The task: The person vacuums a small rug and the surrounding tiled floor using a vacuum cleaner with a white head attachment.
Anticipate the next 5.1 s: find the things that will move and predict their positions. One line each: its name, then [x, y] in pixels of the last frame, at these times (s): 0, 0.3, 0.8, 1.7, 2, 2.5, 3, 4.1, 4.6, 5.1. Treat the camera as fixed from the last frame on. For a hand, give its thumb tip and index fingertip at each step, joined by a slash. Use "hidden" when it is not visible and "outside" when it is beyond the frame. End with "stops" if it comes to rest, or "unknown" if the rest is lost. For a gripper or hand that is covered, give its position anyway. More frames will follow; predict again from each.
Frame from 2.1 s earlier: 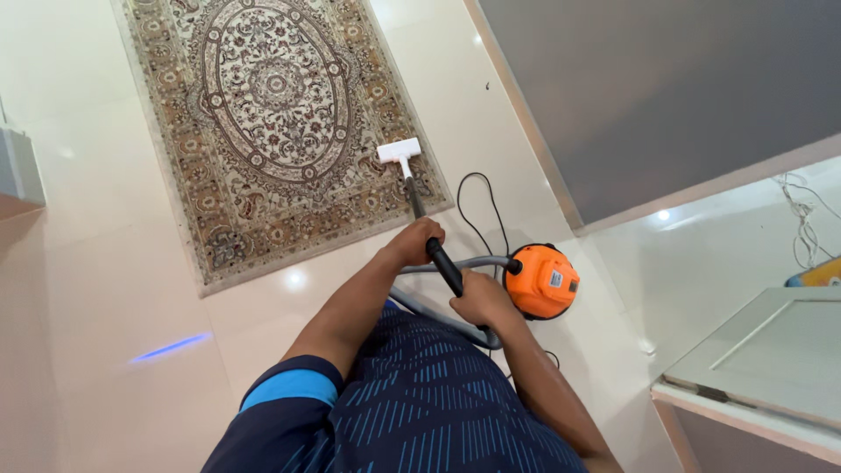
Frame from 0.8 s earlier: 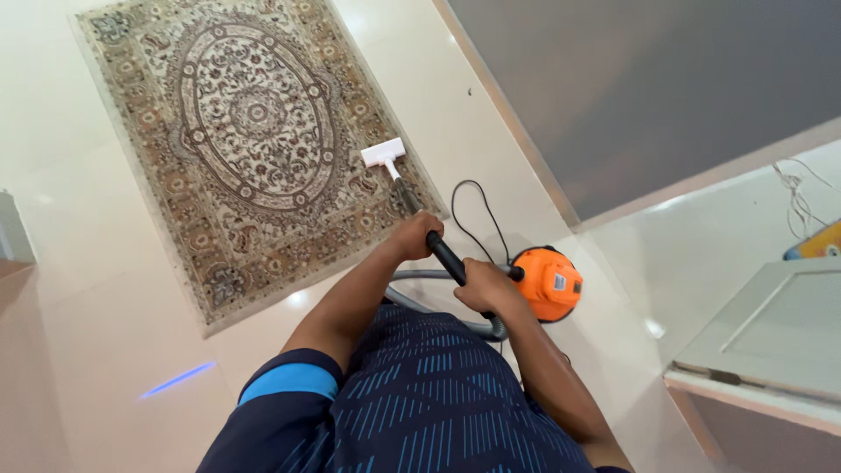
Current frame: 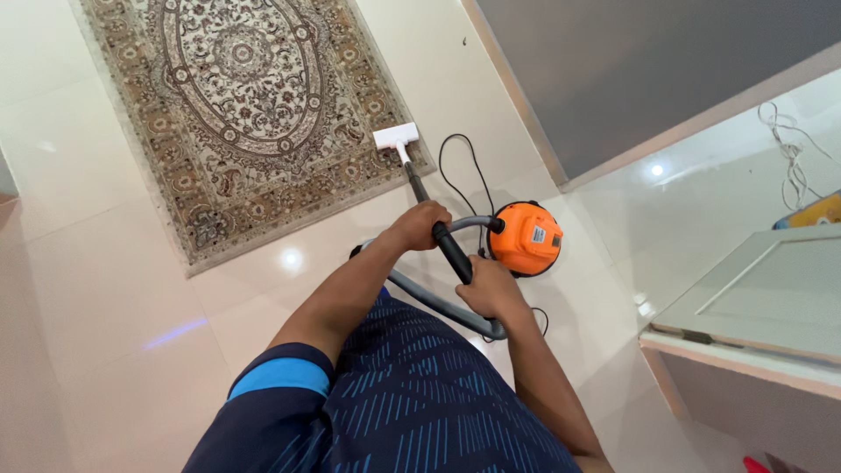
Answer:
vacuum cleaner wand with white head: [422, 194] [411, 184] [372, 146] [362, 115] [362, 112] [348, 104] [309, 106] [298, 123] [303, 141] [300, 120]
left hand: [438, 237]/[440, 231] [429, 230]/[427, 222] [395, 190]/[397, 187] [385, 159]/[386, 153] [383, 153]/[383, 150] [371, 150]/[372, 142] [339, 153]/[341, 147] [325, 172]/[327, 166] [332, 190]/[332, 185] [318, 170]/[318, 165]
right hand: [463, 288]/[471, 279] [451, 276]/[458, 267] [415, 232]/[422, 224] [411, 195]/[416, 186] [410, 193]/[413, 183] [402, 188]/[403, 179] [357, 199]/[361, 188] [329, 219]/[337, 209] [336, 240]/[347, 230] [326, 220]/[333, 210]

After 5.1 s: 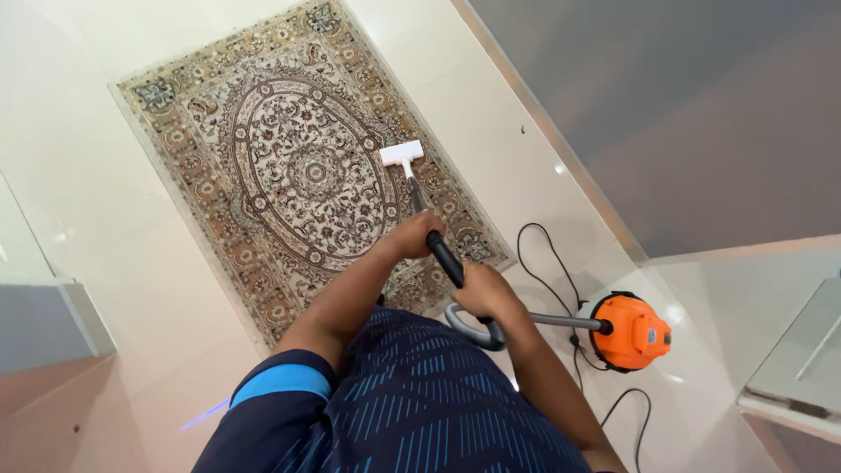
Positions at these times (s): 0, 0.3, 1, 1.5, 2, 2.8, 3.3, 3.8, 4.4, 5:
vacuum cleaner wand with white head: [420, 205] [405, 193] [393, 208] [409, 233] [419, 282] [411, 251] [399, 215] [397, 221] [405, 282] [415, 313]
left hand: [432, 246]/[432, 242] [417, 236]/[421, 232] [403, 255]/[408, 250] [425, 277]/[427, 272] [435, 323]/[438, 320] [428, 299]/[430, 292] [412, 258]/[418, 252] [401, 271]/[408, 264] [415, 324]/[418, 322] [424, 350]/[424, 349]
right hand: [462, 297]/[465, 285] [437, 284]/[440, 274] [419, 303]/[423, 295] [451, 332]/[454, 320] [468, 392]/[473, 376] [452, 353]/[457, 341] [432, 306]/[435, 295] [421, 321]/[423, 315] [427, 396]/[435, 386] [420, 430]/[436, 420]

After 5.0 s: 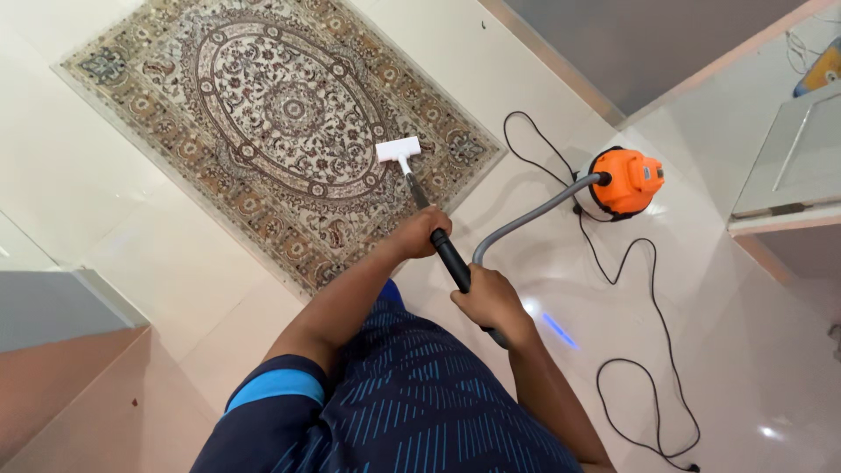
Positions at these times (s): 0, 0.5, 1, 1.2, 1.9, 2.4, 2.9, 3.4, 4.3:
vacuum cleaner wand with white head: [422, 202] [414, 173] [419, 160] [420, 160] [415, 220] [423, 244] [415, 216] [409, 182] [413, 186]
left hand: [441, 239]/[441, 237] [430, 212]/[434, 206] [430, 201]/[437, 194] [431, 204]/[433, 202] [427, 262]/[428, 261] [430, 286]/[439, 280] [423, 266]/[429, 256] [418, 229]/[424, 222] [427, 235]/[430, 227]
right hand: [458, 297]/[470, 287] [447, 256]/[460, 238] [443, 237]/[457, 229] [443, 244]/[455, 231] [441, 316]/[452, 306] [451, 343]/[464, 330] [441, 314]/[452, 300] [435, 270]/[443, 244] [455, 275]/[461, 261]

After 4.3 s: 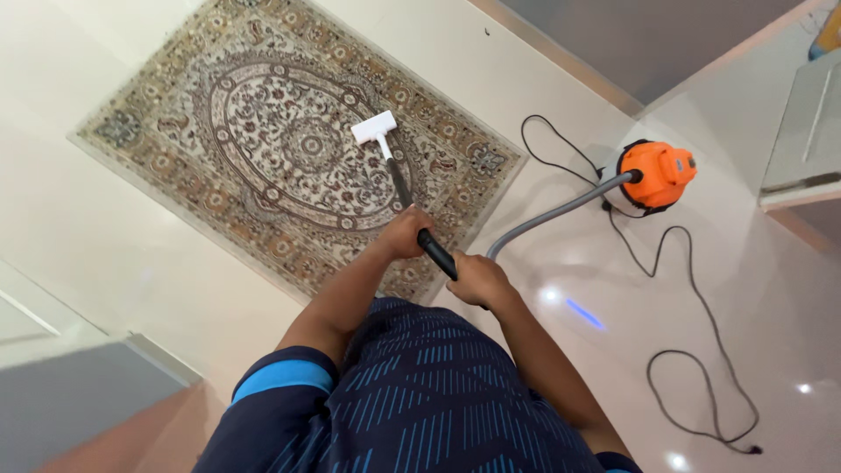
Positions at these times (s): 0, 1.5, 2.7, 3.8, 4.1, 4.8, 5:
vacuum cleaner wand with white head: [405, 196] [405, 192] [442, 153] [460, 158] [459, 171] [453, 181] [452, 181]
left hand: [424, 244]/[426, 236] [437, 226]/[437, 219] [478, 177]/[478, 173] [482, 182]/[482, 174] [486, 195]/[487, 180] [486, 205]/[481, 198] [486, 207]/[483, 200]
right hand: [453, 284]/[458, 270] [479, 259]/[480, 241] [532, 191]/[529, 175] [556, 186]/[544, 164] [545, 204]/[543, 190] [547, 220]/[541, 205] [544, 219]/[538, 207]

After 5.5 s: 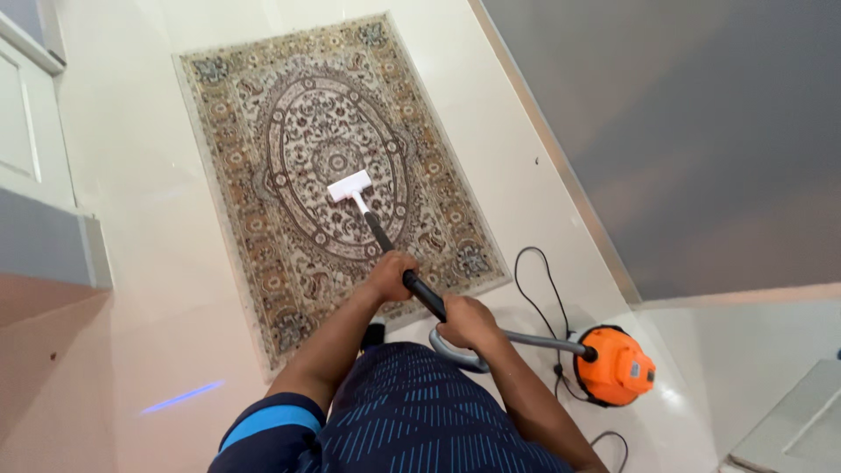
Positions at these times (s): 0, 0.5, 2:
vacuum cleaner wand with white head: [385, 243] [388, 265] [321, 234]
left hand: [413, 284]/[409, 277] [418, 300]/[413, 294] [346, 272]/[344, 265]
right hand: [444, 325]/[446, 314] [454, 345]/[457, 332] [366, 314]/[366, 301]

